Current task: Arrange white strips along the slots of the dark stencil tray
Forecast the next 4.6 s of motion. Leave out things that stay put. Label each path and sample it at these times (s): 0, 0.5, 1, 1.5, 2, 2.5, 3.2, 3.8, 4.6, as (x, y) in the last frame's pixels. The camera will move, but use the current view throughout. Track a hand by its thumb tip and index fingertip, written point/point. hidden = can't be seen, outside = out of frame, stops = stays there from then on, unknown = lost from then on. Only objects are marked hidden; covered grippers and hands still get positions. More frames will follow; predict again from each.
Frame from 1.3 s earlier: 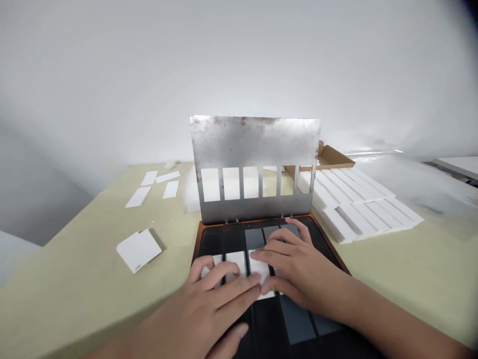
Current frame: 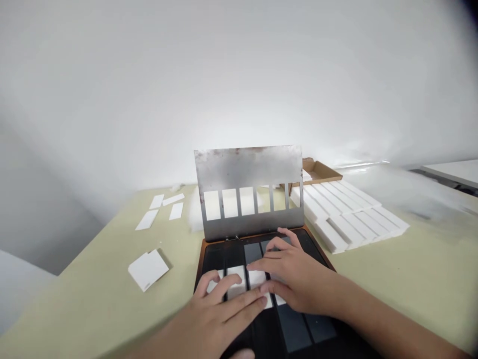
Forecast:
left hand: (240, 345)/(269, 303) (246, 339)/(275, 326) (236, 326)/(258, 293) (237, 329)/(263, 295) (240, 343)/(274, 308) (240, 341)/(265, 294) (247, 329)/(262, 301) (244, 329)/(265, 301) (231, 330)/(261, 300)
right hand: (263, 286)/(249, 276) (252, 282)/(251, 276) (255, 310)/(248, 276) (256, 296)/(250, 279) (259, 271)/(253, 280) (258, 311)/(249, 280) (256, 265)/(251, 247) (258, 276)/(257, 279) (261, 284)/(262, 288)

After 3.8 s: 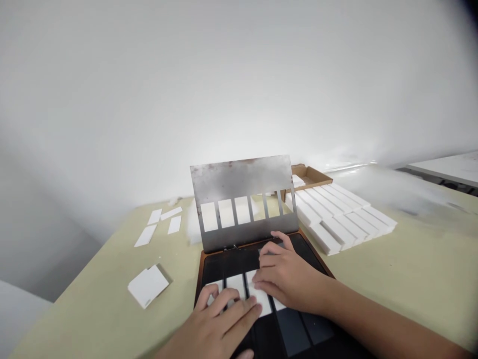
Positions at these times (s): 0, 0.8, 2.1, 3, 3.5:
left hand: (246, 338)/(264, 307) (234, 340)/(261, 307) (235, 344)/(263, 315) (268, 302)/(265, 297) (262, 302)/(265, 302)
right hand: (257, 284)/(257, 286) (261, 291)/(262, 296) (262, 284)/(254, 291) (284, 275)/(274, 266) (287, 282)/(275, 266)

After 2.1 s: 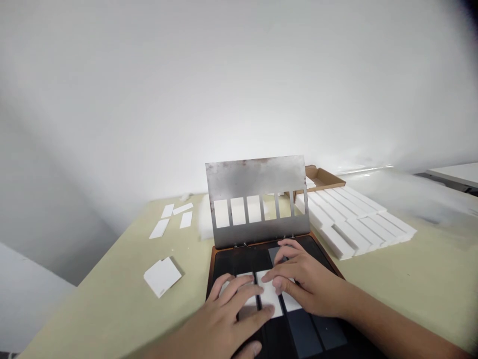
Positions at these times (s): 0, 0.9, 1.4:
white rectangular strip: (269, 294) (272, 284) (271, 288)
left hand: (246, 338)/(274, 313) (280, 301)/(276, 295) (274, 300)/(276, 300)
right hand: (274, 282)/(265, 289) (295, 275)/(286, 265) (298, 282)/(286, 266)

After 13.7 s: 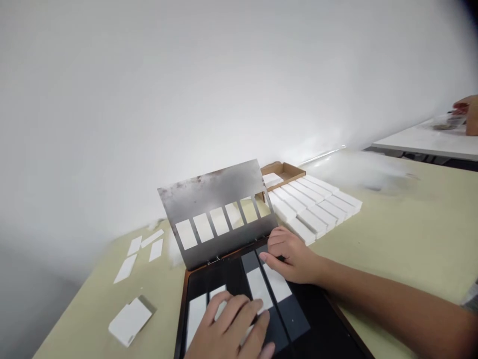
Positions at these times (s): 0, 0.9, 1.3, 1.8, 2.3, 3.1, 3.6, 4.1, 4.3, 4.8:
left hand: (268, 333)/(268, 318) (279, 346)/(277, 332) (272, 336)/(271, 316) (267, 329)/(267, 314) (276, 342)/(276, 328) (276, 340)/(275, 321) (275, 342)/(273, 321) (271, 341)/(273, 321) stops
right hand: (262, 257)/(281, 269) (262, 298)/(248, 286) (265, 322)/(248, 284) (260, 301)/(249, 288) (260, 289)/(253, 291) (263, 299)/(255, 296) (265, 300)/(253, 294) (266, 314)/(254, 294) (264, 310)/(253, 294) (267, 310)/(252, 295)

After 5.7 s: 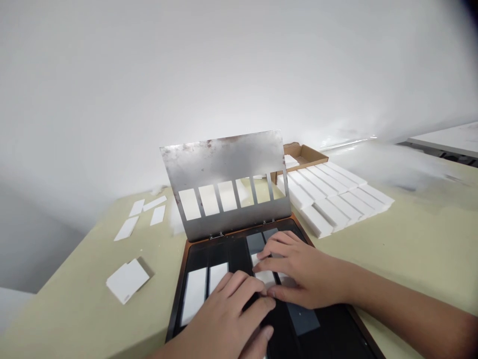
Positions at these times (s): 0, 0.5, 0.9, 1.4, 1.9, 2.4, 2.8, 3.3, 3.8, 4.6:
left hand: (265, 326)/(274, 312) (266, 326)/(274, 311) (267, 329)/(274, 313) (267, 325)/(274, 310) (265, 330)/(274, 314) (266, 325)/(274, 310) (267, 326)/(275, 309) (273, 329)/(278, 316) (272, 321)/(278, 304) (268, 319)/(276, 300)
right hand: (272, 292)/(256, 277) (272, 293)/(257, 277) (272, 294)/(257, 276) (273, 294)/(258, 277) (273, 294)/(257, 277) (273, 295)/(254, 274) (272, 291)/(255, 274) (271, 278)/(257, 274) stops

